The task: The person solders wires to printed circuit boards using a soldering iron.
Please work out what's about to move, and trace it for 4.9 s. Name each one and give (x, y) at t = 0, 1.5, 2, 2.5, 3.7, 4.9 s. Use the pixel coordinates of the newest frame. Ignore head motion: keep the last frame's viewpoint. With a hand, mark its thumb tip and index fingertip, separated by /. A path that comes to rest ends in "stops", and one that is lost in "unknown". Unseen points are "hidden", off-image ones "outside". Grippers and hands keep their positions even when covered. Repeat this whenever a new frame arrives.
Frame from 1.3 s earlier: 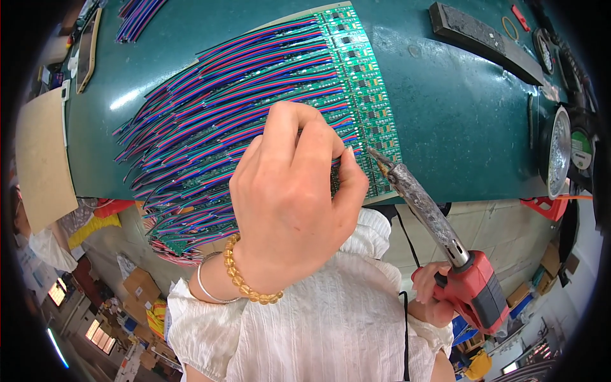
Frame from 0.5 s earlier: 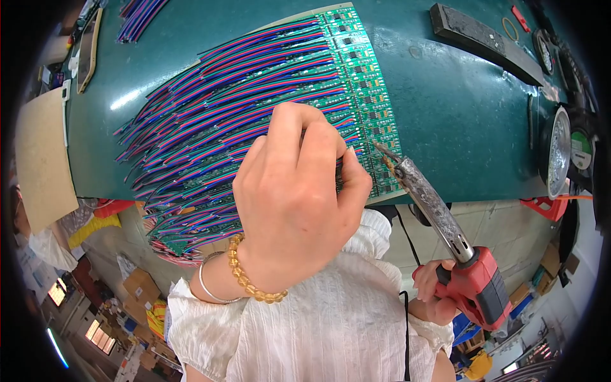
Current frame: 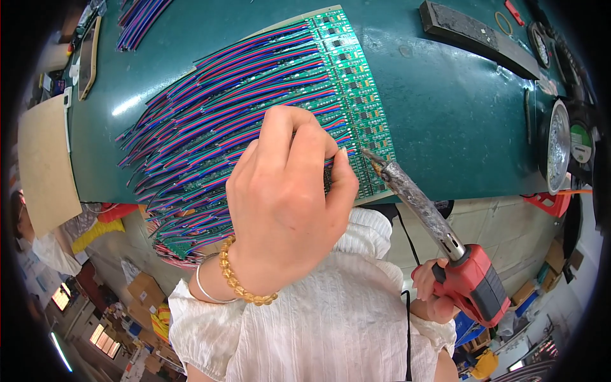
red soldering gun: (455, 253) (458, 256) (457, 253) (480, 224) (507, 237) (491, 270)
multicolored ribbon wire: hidden hidden hidden hidden (152, 15) (319, 181)
left hand: (324, 155)/(323, 155) (325, 157)/(323, 157) (324, 157)/(323, 157) (254, 85)/(235, 81) (130, 44)/(140, 29) (324, 173)/(321, 176)
right hand: (444, 314)/(440, 248) (425, 291)/(424, 288) (433, 282)/(427, 290) (465, 293)/(463, 232) (473, 283)/(489, 239) (461, 334)/(463, 263)

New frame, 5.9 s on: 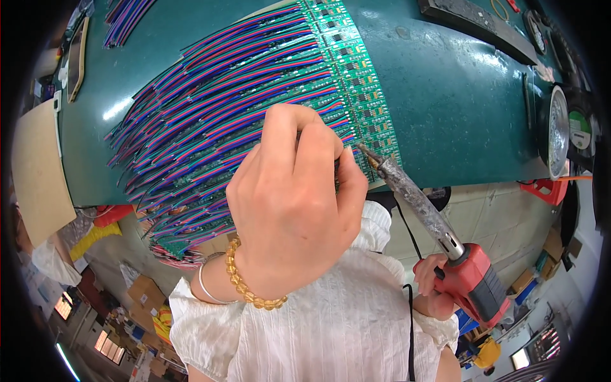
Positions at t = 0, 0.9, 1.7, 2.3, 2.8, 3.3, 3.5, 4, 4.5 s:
red soldering gun: (454, 251) (461, 258) (459, 253) (461, 257) (464, 257) (472, 250) (471, 245) (486, 216) (486, 212)
multicolored ribbon wire: (338, 160) (336, 160) (342, 158) (335, 160) (337, 159) (335, 162) (331, 159) (316, 165) (316, 165)
left hand: (331, 154)/(332, 152) (328, 154)/(328, 155) (332, 153)/(332, 154) (325, 154)/(324, 155) (328, 153)/(328, 154) (328, 157)/(327, 159) (322, 154)/(322, 152) (152, 21)/(141, 16) (173, 9)/(174, 1)
right hand: (425, 314)/(429, 282) (424, 311)/(428, 289) (423, 286)/(423, 284) (423, 284)/(422, 284) (429, 275)/(427, 286) (455, 292)/(439, 281) (446, 309)/(438, 284) (475, 283)/(469, 223) (472, 276)/(468, 217)

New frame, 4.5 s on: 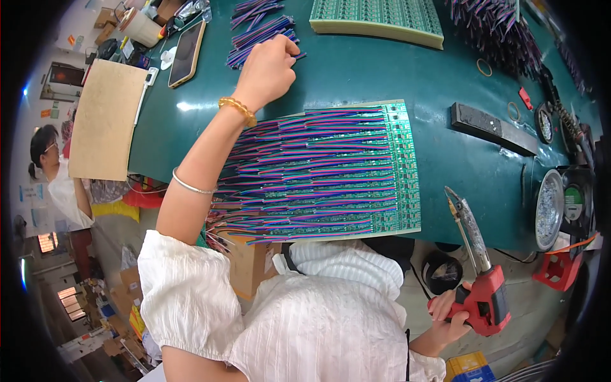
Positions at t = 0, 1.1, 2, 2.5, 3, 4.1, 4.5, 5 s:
red soldering gun: (483, 270) (477, 303) (459, 309) (452, 306) (457, 317) (456, 312) (462, 300) (469, 278)
multicolored ribbon wire: (296, 57) (378, 219) (382, 221) (383, 220) (382, 220) (383, 220) (378, 219) (370, 218)
left hand: (291, 60)/(292, 54) (380, 213)/(378, 215) (374, 214)/(376, 213) (375, 215)/(377, 214) (375, 214)/(376, 214) (376, 214)/(376, 216) (382, 220)/(376, 219) (285, 52)/(281, 48)
right hand: (466, 318)/(469, 275) (443, 356)/(453, 302) (428, 348)/(424, 338) (427, 348)/(428, 328) (419, 346)/(423, 341) (426, 335)/(421, 333) (445, 337)/(439, 311) (456, 327)/(457, 288)

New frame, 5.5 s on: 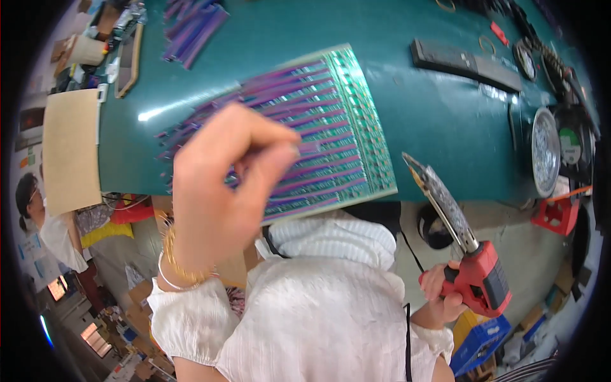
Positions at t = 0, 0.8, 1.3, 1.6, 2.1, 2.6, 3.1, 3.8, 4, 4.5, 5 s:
red soldering gun: (472, 248) (473, 274) (464, 276) (459, 274) (469, 288) (458, 287) (460, 286) (468, 291) (461, 285) (475, 284) (555, 244)
multicolored ribbon wire: (250, 162) (350, 196) (354, 198) (356, 199) (356, 198) (356, 197) (355, 198) (353, 198) (354, 198) (350, 201) (321, 208)
left hand: (285, 143)/(282, 137) (345, 190)/(348, 190) (348, 192)/(351, 191) (350, 193)/(353, 191) (349, 193)/(353, 190) (347, 194)/(352, 192) (349, 195)/(353, 192) (348, 193)/(351, 193) (348, 193)/(352, 193) (353, 193)/(355, 191) (339, 197)/(331, 189)
right hand: (454, 306)/(451, 253) (450, 330)/(447, 276) (437, 329)/(435, 305) (431, 326)/(430, 301) (434, 322)/(432, 309) (429, 324)/(439, 309) (425, 326)/(432, 305) (431, 342)/(434, 315) (423, 332)/(426, 314) (434, 316)/(436, 310) (528, 277)/(539, 252)

